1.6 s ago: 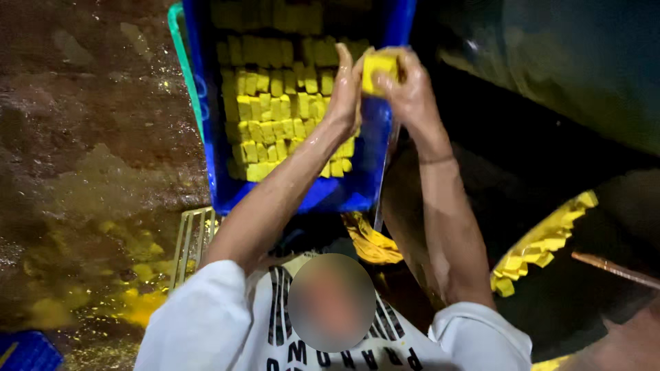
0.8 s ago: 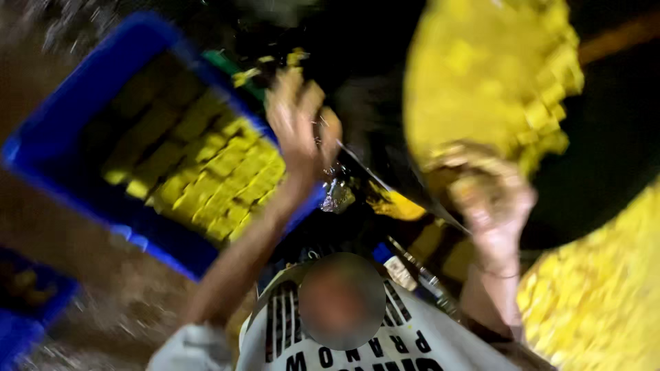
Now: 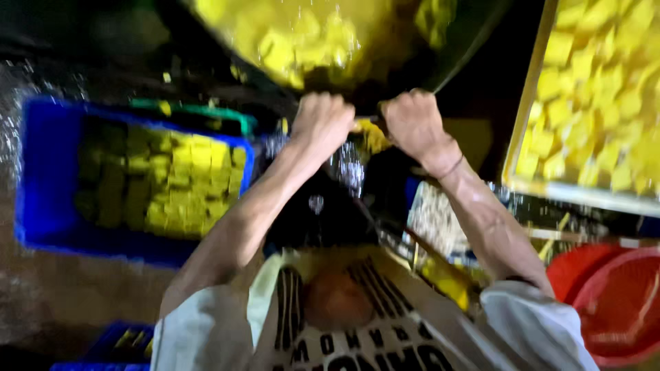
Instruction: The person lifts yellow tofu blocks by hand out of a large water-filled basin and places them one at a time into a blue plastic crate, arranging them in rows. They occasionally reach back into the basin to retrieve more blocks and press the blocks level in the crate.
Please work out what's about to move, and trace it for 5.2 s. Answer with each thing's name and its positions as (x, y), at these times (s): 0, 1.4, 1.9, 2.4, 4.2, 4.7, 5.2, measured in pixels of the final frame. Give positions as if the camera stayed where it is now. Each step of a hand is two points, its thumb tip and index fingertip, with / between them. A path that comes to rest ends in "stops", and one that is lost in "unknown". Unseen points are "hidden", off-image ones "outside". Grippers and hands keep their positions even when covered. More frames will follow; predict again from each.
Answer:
large black basin: (335, 26) outside stops
stack of yellow tofu blocks: hidden hidden hidden hidden outside outside (154, 40)
left hand: (354, 131)/(341, 118) outside (154, 70)/(144, 64) (263, 1)/outside outside unknown
right hand: (383, 121)/(388, 115) outside outside outside outside outside (308, 5)/outside

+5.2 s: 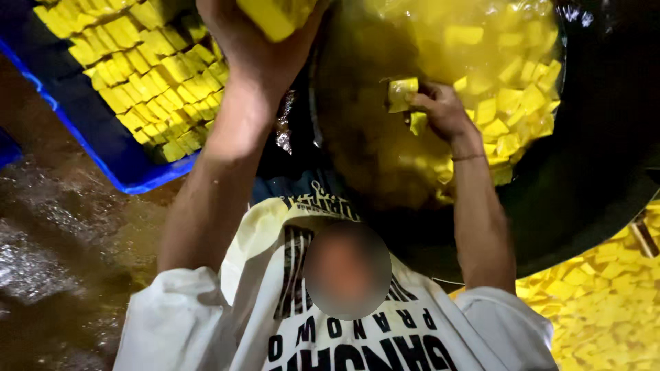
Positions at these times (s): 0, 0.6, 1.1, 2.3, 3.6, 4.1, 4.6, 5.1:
stack of yellow tofu blocks: (276, 14) (228, 98) (224, 120) hidden hidden hidden hidden hidden
stack of yellow tofu blocks: hidden hidden hidden hidden (453, 64) (414, 28) outside (279, 43)
left hand: outside (218, 73)/(246, 57) (200, 89)/(230, 101) (380, 144)/(388, 133) (459, 28)/(477, 31) unknown
right hand: (402, 106)/(400, 90) (209, 124)/(199, 51) (209, 126)/(222, 95) (433, 127)/(424, 124) (465, 68)/(460, 69) (452, 87)/(446, 77) (404, 47)/(407, 37) (323, 102)/(319, 71)

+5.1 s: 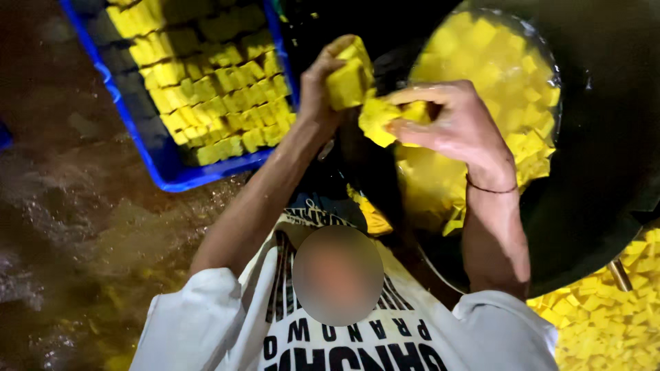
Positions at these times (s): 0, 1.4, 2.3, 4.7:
stack of yellow tofu blocks: (351, 75) (219, 148) hidden hidden
left hand: (339, 62)/(354, 38) (215, 142)/(216, 140) (371, 189)/(375, 181) unknown
right hand: (393, 129)/(393, 103) (217, 158)/(220, 131) (384, 190)/(380, 187) (425, 129)/(431, 117)

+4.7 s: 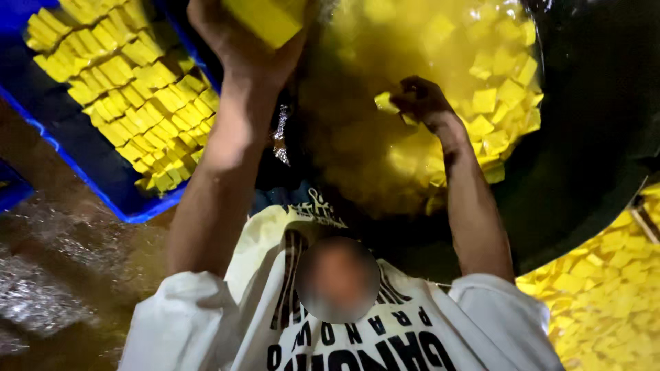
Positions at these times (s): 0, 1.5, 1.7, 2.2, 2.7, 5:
right hand: (386, 99)/(392, 85) (203, 126)/(219, 103) (233, 176)/(238, 142) (392, 128)/(401, 112) (450, 68)/(452, 68) (364, 99)/(368, 98)

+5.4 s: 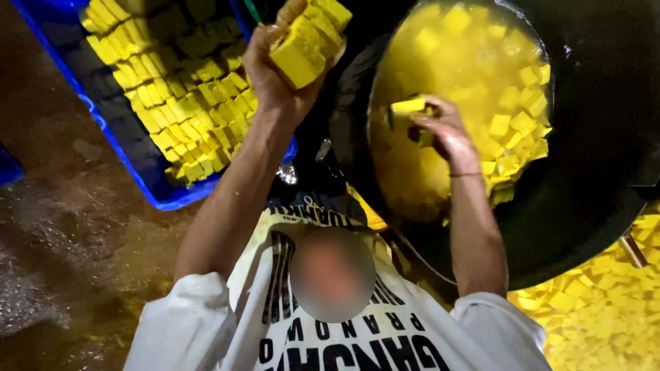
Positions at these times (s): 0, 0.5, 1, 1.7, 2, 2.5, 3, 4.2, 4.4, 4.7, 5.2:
stack of yellow tofu blocks: (309, 42) (258, 114) (180, 134) (223, 148) hidden hidden hidden hidden hidden hidden hidden
stack of yellow tofu blocks: hidden hidden hidden hidden hidden hidden hidden (490, 78) (475, 78) (450, 79) (396, 80)
left hand: (278, 30)/(307, 3) (273, 90)/(292, 79) (191, 131)/(216, 127) (231, 140)/(190, 121) (427, 131)/(445, 121) (364, 162)/(369, 154) (422, 124)/(425, 113) (470, 52)/(495, 59) unknown
right hand: (410, 117)/(408, 102) (275, 132)/(282, 86) (191, 126)/(193, 126) (247, 164)/(244, 134) (465, 176)/(476, 156) (441, 171)/(441, 154) (443, 97)/(453, 89) (462, 137)/(465, 120) (436, 151)/(448, 138) (436, 120)/(435, 109) (388, 83)/(392, 79)

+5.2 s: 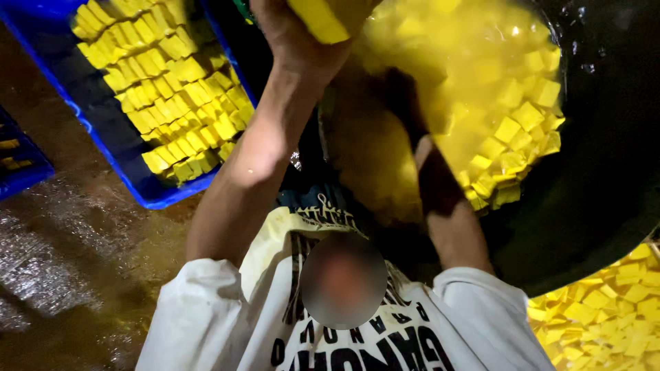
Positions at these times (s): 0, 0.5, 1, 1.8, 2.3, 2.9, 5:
stack of yellow tofu blocks: (346, 69) (252, 76) (172, 117) (169, 140) hidden hidden hidden
right hand: (370, 71)/(375, 66) (276, 111)/(283, 84) (178, 123)/(176, 93) (170, 130)/(172, 107) (429, 178)/(439, 160) (460, 128)/(457, 118) (385, 128)/(389, 118)

